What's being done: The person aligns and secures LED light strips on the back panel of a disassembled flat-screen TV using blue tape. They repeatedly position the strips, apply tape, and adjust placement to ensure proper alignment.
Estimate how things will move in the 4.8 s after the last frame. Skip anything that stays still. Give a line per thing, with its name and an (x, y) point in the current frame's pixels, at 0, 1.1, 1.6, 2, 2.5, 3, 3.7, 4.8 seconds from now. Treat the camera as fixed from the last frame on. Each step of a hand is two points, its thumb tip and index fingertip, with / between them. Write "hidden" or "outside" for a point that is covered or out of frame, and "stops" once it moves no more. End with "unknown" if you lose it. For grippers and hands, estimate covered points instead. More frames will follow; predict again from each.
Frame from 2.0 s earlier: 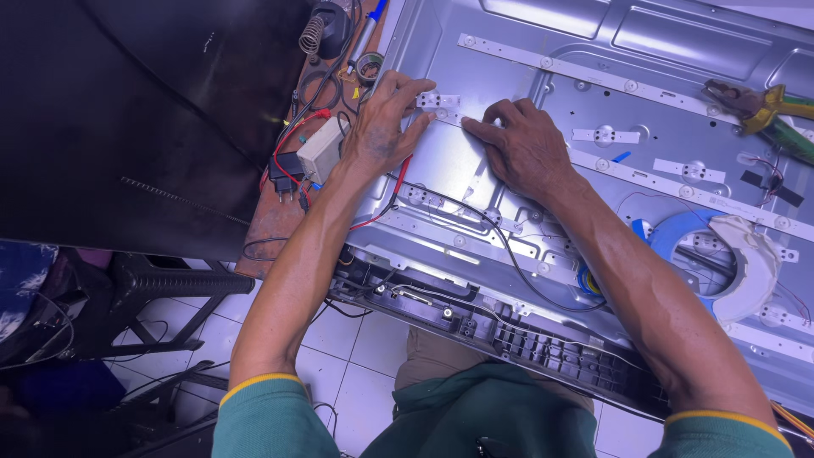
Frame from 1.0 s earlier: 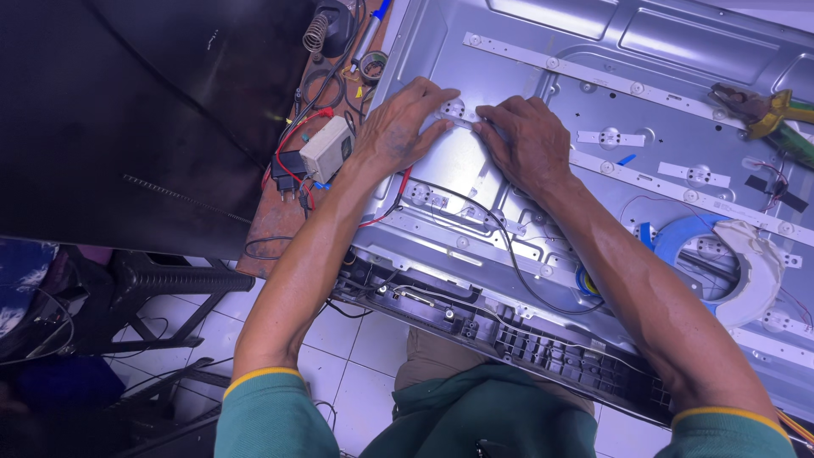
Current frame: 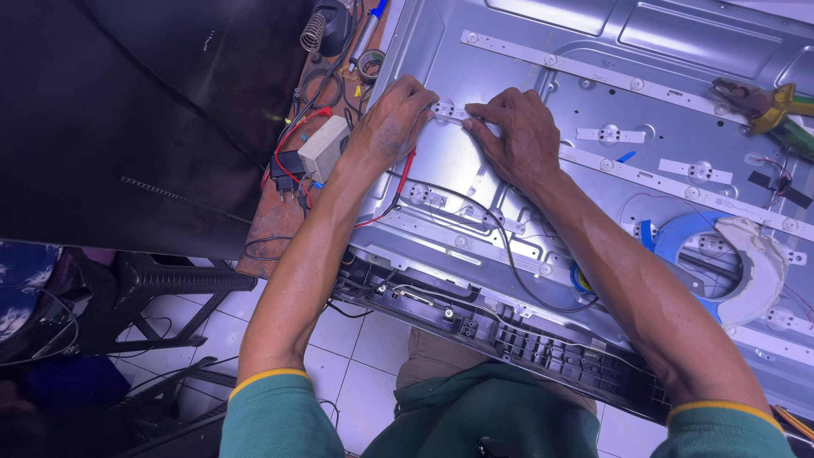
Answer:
long white LED strip: (626, 172) (634, 173) (635, 168) (633, 168) (633, 167) (635, 168) (639, 172) (654, 175)
left hand: (425, 110)/(435, 101) (427, 110)/(435, 99) (428, 112)/(434, 105) (429, 113)/(436, 102) (427, 114)/(435, 109) (423, 126)/(432, 99) (438, 153)/(457, 126) (457, 171)/(464, 124)
right hand: (466, 120)/(469, 107) (496, 119)/(498, 113) (467, 131)/(472, 116) (472, 121)/(475, 118) (471, 121)/(475, 122) (472, 123)/(474, 122) (481, 128)/(477, 124) (591, 163)/(592, 148)

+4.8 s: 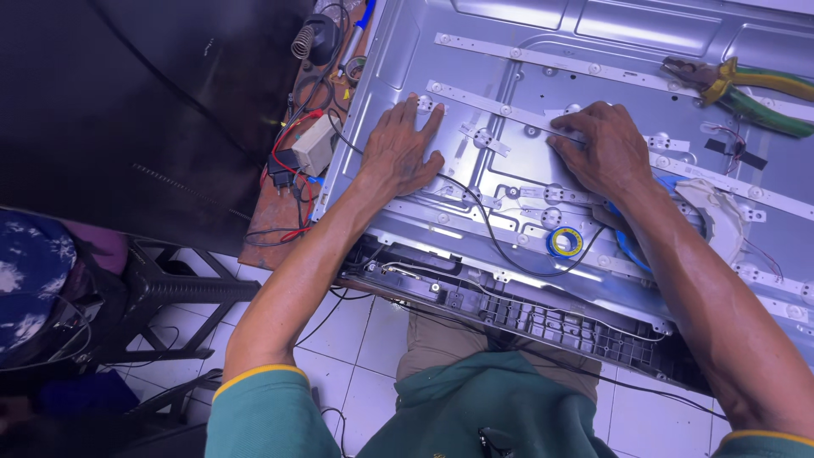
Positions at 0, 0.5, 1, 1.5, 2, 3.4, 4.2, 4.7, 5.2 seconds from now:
left hand: (436, 153)/(440, 110) (461, 148)/(448, 104) (466, 151)/(448, 107) (478, 151)/(449, 106) (451, 133)/(374, 66) (446, 141)/(418, 91) (449, 140)/(423, 93) (450, 139)/(421, 92) (445, 143)/(420, 92)
right hand: (557, 138)/(557, 125) (576, 144)/(579, 128) (576, 147)/(583, 132) (596, 147)/(596, 131) (599, 140)/(597, 126) (589, 146)/(583, 137) (589, 147)/(583, 138) (589, 146)/(582, 138) (581, 150)/(579, 138)

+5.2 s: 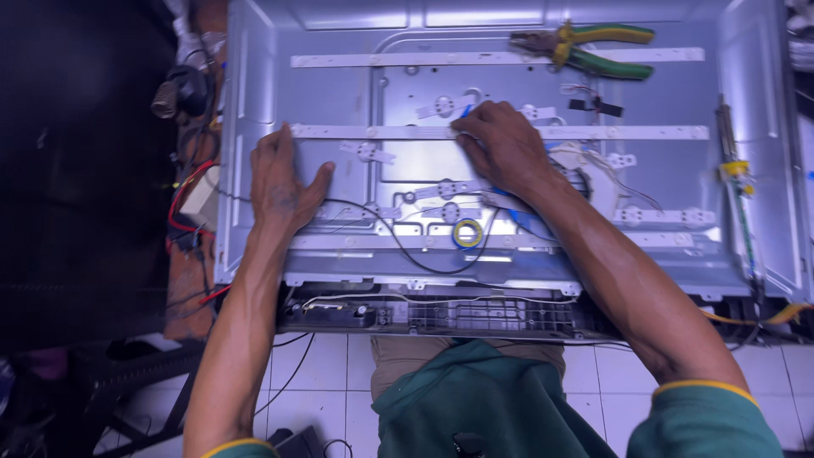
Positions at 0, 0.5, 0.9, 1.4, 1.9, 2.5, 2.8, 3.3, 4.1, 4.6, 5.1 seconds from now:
short white LED strip piece: (366, 151) (366, 151) (366, 151) (381, 154) (377, 155) (376, 164) (383, 172) (364, 171) stops
large blue tape roll with white wrapping: (574, 188) (574, 188) (574, 188) (574, 188) (574, 188) (574, 188) (574, 188) (565, 190) (562, 184) (512, 184) (524, 203)
metal cutter blade: (506, 201) (506, 201) (506, 201) (518, 204) (531, 202) (594, 159) (620, 166) (573, 185) (573, 184) (511, 192) (519, 183)
left hand: (329, 169)/(287, 126) (324, 169)/(279, 123) (348, 173)/(353, 147) (346, 181)/(372, 155) (363, 169)/(374, 155) (366, 167)/(373, 155) (376, 179)/(382, 162) (499, 231)/(517, 201) (491, 185)/(492, 156) (444, 196)/(446, 166) (440, 215)/(437, 206)
right hand: (461, 140)/(456, 130) (462, 133)/(457, 121) (463, 135)/(461, 119) (529, 224)/(531, 196) (549, 224)/(546, 206) (599, 186)/(606, 163) (632, 204)/(613, 169) (562, 238)/(564, 213) (558, 241)/(557, 211) (505, 243)/(504, 216) (499, 247)/(507, 208)

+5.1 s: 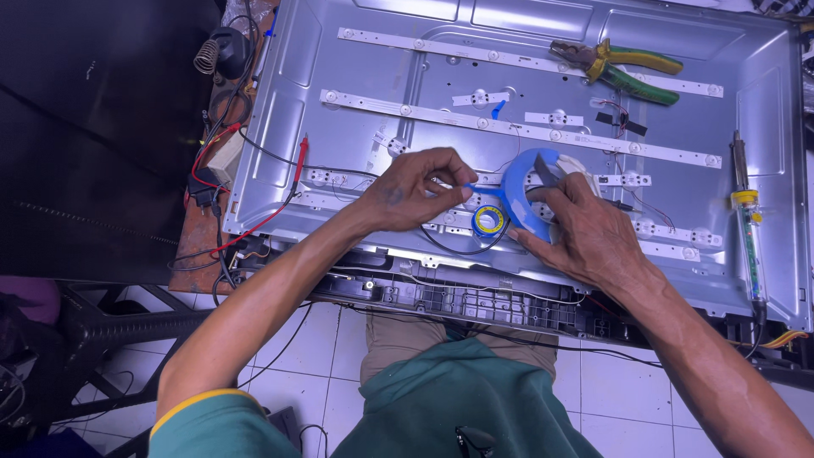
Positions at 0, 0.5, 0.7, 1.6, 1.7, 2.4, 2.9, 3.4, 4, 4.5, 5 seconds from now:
metal cutter blade: (547, 176) (491, 177) (492, 176) (524, 239) (512, 235) (515, 182) (506, 186) (510, 185) (515, 181) (515, 164) (527, 183)
short piece of blue tape: hidden hidden hidden (460, 200) (458, 199) (457, 206) (457, 207) hidden hidden (452, 189) (467, 166)
left hand: (470, 192)/(467, 185) (442, 217)/(442, 212) (421, 215)/(425, 172) (469, 203)/(477, 195) (468, 206)/(475, 199) (472, 210)/(477, 208) (468, 207)/(471, 207) (471, 213)/(474, 213) (471, 219)/(479, 216) (446, 220)/(467, 180) (388, 155)/(408, 99)
right hand: (519, 234)/(532, 199) (482, 215)/(482, 204) (481, 213)/(481, 207) (518, 233)/(508, 208) (533, 246)/(498, 207) (505, 193)/(487, 204) (495, 197)/(479, 199) (499, 194)/(484, 194) (506, 181)/(485, 192) (493, 192)/(477, 178) (492, 173)/(499, 169)

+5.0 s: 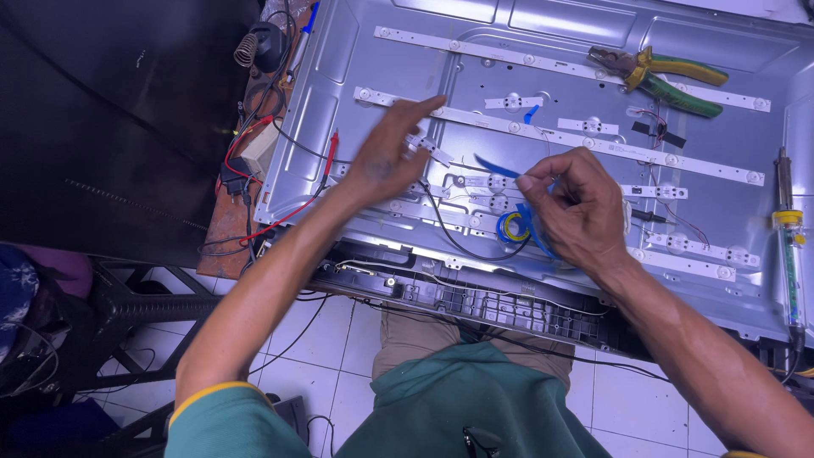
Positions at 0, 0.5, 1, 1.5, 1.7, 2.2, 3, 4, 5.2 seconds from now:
short white LED strip piece: (427, 148) (431, 147) (435, 141) (473, 159) (484, 166) (495, 155) (495, 158) (496, 161) (504, 165)
metal cutter blade: (560, 188) (580, 178) (566, 148) (575, 137) (578, 138) (570, 151) (565, 156) (571, 158) (577, 165)
short piece of blue tape: (499, 168) (513, 166) (500, 153) (507, 137) (509, 139) (496, 162) (492, 163) (495, 163) (504, 165)
left hand: (419, 153)/(443, 99) (418, 154)/(428, 138) (427, 149)/(428, 137) (458, 167)/(461, 151) (469, 173)/(472, 155) (473, 172)/(476, 133) (472, 174)/(479, 153) (479, 177)/(470, 122) (480, 169)/(462, 111)
right hand: (524, 177)/(532, 173) (546, 173)/(548, 174) (531, 154)/(530, 161) (541, 141)/(538, 150) (543, 145)/(538, 153) (526, 162)/(531, 166) (525, 159)/(530, 160) (528, 164)/(532, 164) (531, 160)/(544, 159)

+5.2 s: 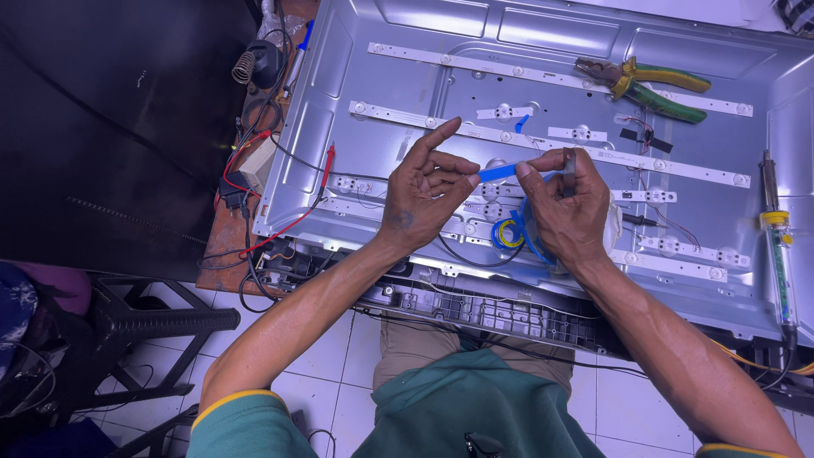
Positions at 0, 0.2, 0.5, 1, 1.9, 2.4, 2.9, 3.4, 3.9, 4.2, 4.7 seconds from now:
short white LED strip piece: (497, 173) (498, 174) (497, 173) (486, 172) (492, 181) (479, 182) (478, 185) (482, 184) (483, 182) (482, 185) hidden
metal cutter blade: (568, 172) (584, 164) (573, 168) (544, 177) (527, 189) (516, 197) (514, 195) (514, 197) (514, 196) (532, 197) hidden
short piece of blue tape: (497, 173) (498, 174) (498, 173) (482, 173) (492, 181) (477, 182) (478, 185) (482, 184) (483, 182) (484, 186) hidden
left hand: (474, 178)/(455, 122) (472, 179)/(450, 118) (465, 175)/(447, 116) (489, 181)/(455, 111) (482, 187)/(484, 157) (480, 197)/(479, 159) (479, 198)/(481, 161) (484, 196)/(486, 163) (486, 195)/(488, 162) (482, 196)/(484, 160) (493, 205)/(498, 170)
right hand: (523, 168)/(536, 167) (525, 167)/(553, 162) (539, 162)/(541, 155) (509, 177)/(520, 174) (521, 176)/(524, 157) (494, 188)/(482, 175) (494, 194)/(484, 180) (495, 191)/(490, 179) (494, 186)/(490, 178) (496, 184)/(490, 175) (492, 200)/(502, 183)

